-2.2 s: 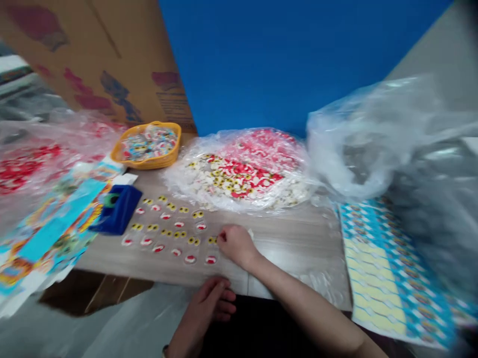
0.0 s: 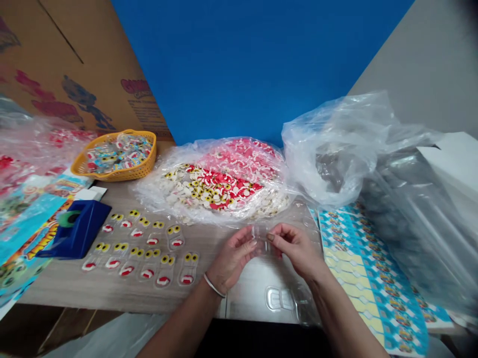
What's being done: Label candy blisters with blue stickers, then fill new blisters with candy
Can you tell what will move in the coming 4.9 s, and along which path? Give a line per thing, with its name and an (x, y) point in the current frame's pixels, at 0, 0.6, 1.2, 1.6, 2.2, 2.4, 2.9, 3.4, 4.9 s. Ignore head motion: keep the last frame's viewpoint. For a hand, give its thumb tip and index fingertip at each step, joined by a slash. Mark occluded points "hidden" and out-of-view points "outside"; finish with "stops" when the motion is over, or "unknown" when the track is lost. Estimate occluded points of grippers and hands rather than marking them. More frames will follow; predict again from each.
clear plastic blister: (261, 240) (218, 222) (210, 223) (210, 221) (211, 221) (209, 222) (210, 225) (222, 231) (210, 238)
yellow eye candy: hidden hidden (212, 213) (205, 213) (206, 215) (205, 214) (208, 217) (219, 222) (206, 228)
yellow eye candy: hidden hidden hidden hidden hidden hidden (212, 216) (225, 224) (212, 228)
left hand: (257, 242)/(257, 229) (214, 213)/(215, 210) (208, 209)/(212, 207) (203, 208)/(207, 209) (210, 212)/(210, 210) (210, 212)/(210, 211) (207, 213)/(210, 211) (223, 222)/(221, 217) (203, 227)/(205, 223)
right hand: (270, 235)/(273, 241) (235, 203)/(232, 205) (216, 215)/(209, 213) (228, 201)/(223, 200) (221, 208)/(220, 209) (221, 206)/(221, 210) (215, 213)/(216, 216) (246, 226)/(244, 231) (237, 196)/(235, 197)

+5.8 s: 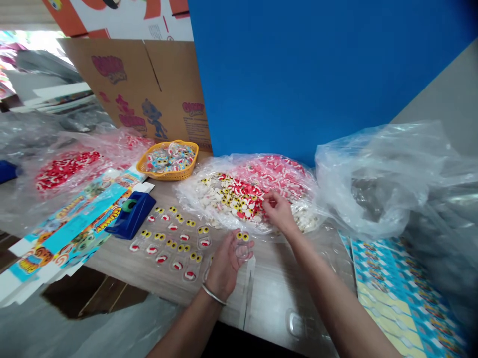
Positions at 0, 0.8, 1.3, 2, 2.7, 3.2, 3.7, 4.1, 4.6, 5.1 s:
clear plastic blister: (242, 246) (242, 232) (246, 236) (252, 247) (240, 279) (224, 243) stops
clear plastic blister: hidden hidden hidden hidden hidden hidden hidden hidden (251, 239) (240, 228)
red and white mouth candy: (265, 201) (253, 224) (255, 226) (251, 256) (241, 289) (222, 250) (220, 251) (220, 251) (220, 251) hidden
yellow eye candy: (239, 236) (239, 226) (243, 229) (240, 247) (236, 267) (222, 234) (221, 235) (221, 235) (221, 235) hidden
yellow eye candy: (246, 237) (245, 227) (249, 230) (254, 236) (242, 269) (226, 234) (226, 236) (226, 236) (226, 236) hidden
left hand: (234, 233)/(239, 231) (256, 229)/(242, 215) (258, 231)/(246, 218) (241, 225)/(256, 230) (228, 260)/(239, 262) (220, 274)/(227, 271) (240, 279)/(241, 275) (286, 272)/(284, 271) (250, 228)/(252, 225) (242, 223)/(237, 215)
right hand: (264, 203)/(263, 201) (256, 223)/(256, 216) (257, 226)/(256, 222) (257, 252)/(247, 254) (248, 269)/(245, 265) (233, 235)/(228, 234) (264, 248)/(264, 250) (326, 275)/(326, 280) (261, 234)/(261, 241) (252, 205)/(250, 206)

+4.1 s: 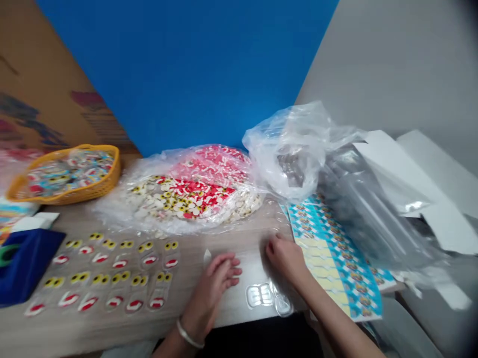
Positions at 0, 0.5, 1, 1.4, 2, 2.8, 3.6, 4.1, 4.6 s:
clear plastic blister: hidden (196, 240) (185, 231) (186, 230) (185, 231) (187, 229) (189, 228) (188, 228) (186, 235)
red and white mouth candy: hidden hidden hidden hidden hidden hidden hidden (201, 188) (190, 242)
yellow eye candy: hidden hidden hidden (192, 214) (182, 220) (182, 220) (183, 222) (182, 221) (183, 227)
yellow eye candy: hidden hidden hidden hidden hidden (190, 211) (187, 221) (187, 221) (188, 226)
left hand: (232, 259)/(234, 257) (192, 229)/(197, 224) (185, 226)/(181, 219) (184, 227)/(181, 219) (190, 225)/(189, 215) (182, 217)/(185, 218) (184, 218)/(185, 218) (183, 219)/(184, 218) (184, 230)/(189, 222)
right hand: (272, 244)/(272, 248) (206, 231)/(207, 238) (198, 203)/(197, 204) (198, 213)/(193, 214) (188, 218)/(181, 222) (194, 211)/(192, 210) (201, 210)/(197, 209) (203, 188)/(203, 187) (195, 243)/(191, 245)

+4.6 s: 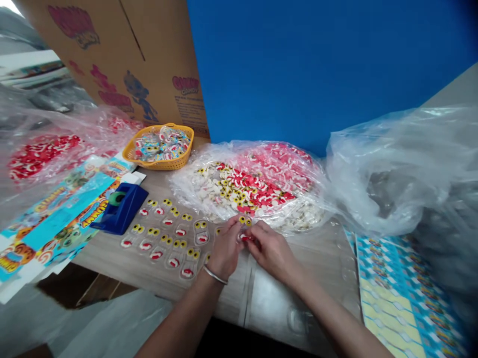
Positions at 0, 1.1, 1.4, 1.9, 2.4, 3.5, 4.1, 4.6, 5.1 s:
clear plastic blister: (243, 230) (247, 240) (249, 240) (247, 239) (243, 236) (254, 245) (246, 252) (240, 243) (241, 241)
red and white mouth candy: (246, 238) (260, 249) (263, 239) (261, 239) (263, 225) (252, 252) (247, 263) (238, 253) hidden
yellow eye candy: (242, 220) (244, 233) (247, 233) (245, 233) (241, 230) (253, 236) (245, 244) (240, 236) (250, 240)
yellow eye candy: (247, 221) (252, 236) (253, 237) (252, 236) (247, 234) (258, 239) (251, 246) (245, 239) (255, 241)
left hand: (244, 224)/(248, 217) (261, 242)/(250, 221) (265, 244)/(251, 222) (262, 244)/(252, 221) (259, 240)/(247, 218) (256, 237)/(255, 226) (237, 242)/(238, 236) (224, 244)/(220, 235) (256, 257)/(252, 247)
right hand: (251, 241)/(247, 242) (262, 248)/(259, 238) (266, 240)/(267, 238) (263, 240)/(265, 238) (268, 224)/(268, 221) (255, 261)/(250, 256) (250, 273)/(247, 269) (238, 262)/(237, 261) (339, 305)/(332, 303)

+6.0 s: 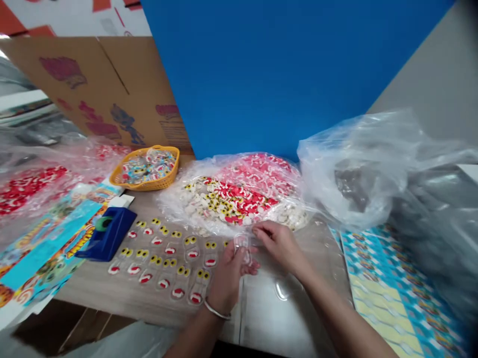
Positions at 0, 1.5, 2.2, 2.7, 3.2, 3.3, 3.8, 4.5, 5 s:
clear plastic blister: (243, 249) (227, 233) (222, 234) (223, 235) (226, 238) (228, 244) (236, 292) (216, 300) (209, 288)
red and white mouth candy: hidden hidden hidden hidden (228, 245) (229, 253) (234, 305) (215, 311) (207, 299)
yellow eye candy: hidden (229, 229) (226, 229) (224, 229) (230, 230) (232, 234) (238, 271) (217, 281) (216, 280)
yellow eye candy: hidden hidden (226, 229) (230, 229) (235, 231) (237, 235) (245, 273) (223, 281) (222, 281)
left hand: (248, 246)/(248, 241) (235, 230)/(237, 223) (232, 230)/(232, 228) (231, 227)/(231, 228) (228, 232)/(233, 227) (231, 236)/(234, 231) (239, 277)/(243, 270) (207, 323)/(205, 308) (266, 292)/(265, 281)
right hand: (257, 231)/(252, 234) (235, 226)/(230, 226) (235, 236)/(224, 228) (241, 209)/(241, 210) (238, 246)/(233, 246) (239, 267)/(230, 263) (254, 288)/(251, 278) (231, 283)/(227, 277) (299, 294)/(286, 276)

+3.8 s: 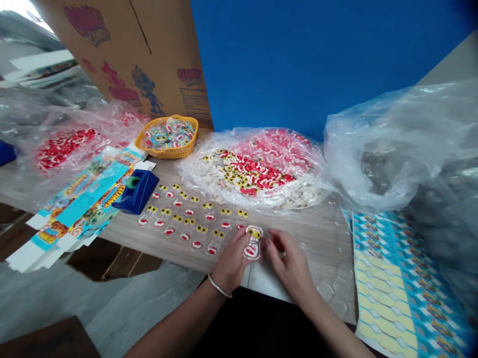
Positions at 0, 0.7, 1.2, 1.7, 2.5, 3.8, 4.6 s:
clear plastic blister: (253, 243) (233, 250) (227, 240) stops
clear plastic blister: (297, 249) (297, 249) (295, 247) (256, 211) (237, 192) (240, 198) (243, 200)
red and white mouth candy: (251, 252) (231, 257) (225, 248) stops
yellow eye candy: (252, 232) (230, 239) stops
yellow eye candy: (258, 235) (236, 240) stops
yellow eye candy: hidden hidden hidden hidden (246, 179) (240, 193) (242, 194)
left hand: (254, 234)/(257, 230) (225, 265)/(221, 257) (277, 250)/(276, 243) (250, 206)/(250, 208) (241, 190)/(239, 186) (235, 188)/(240, 192) (241, 192)/(246, 192)
right hand: (267, 244)/(264, 238) (244, 242)/(240, 237) (304, 257)/(294, 242) (259, 212)/(257, 224) (245, 181)/(245, 182) (255, 188)/(251, 187) (252, 195)/(250, 196)

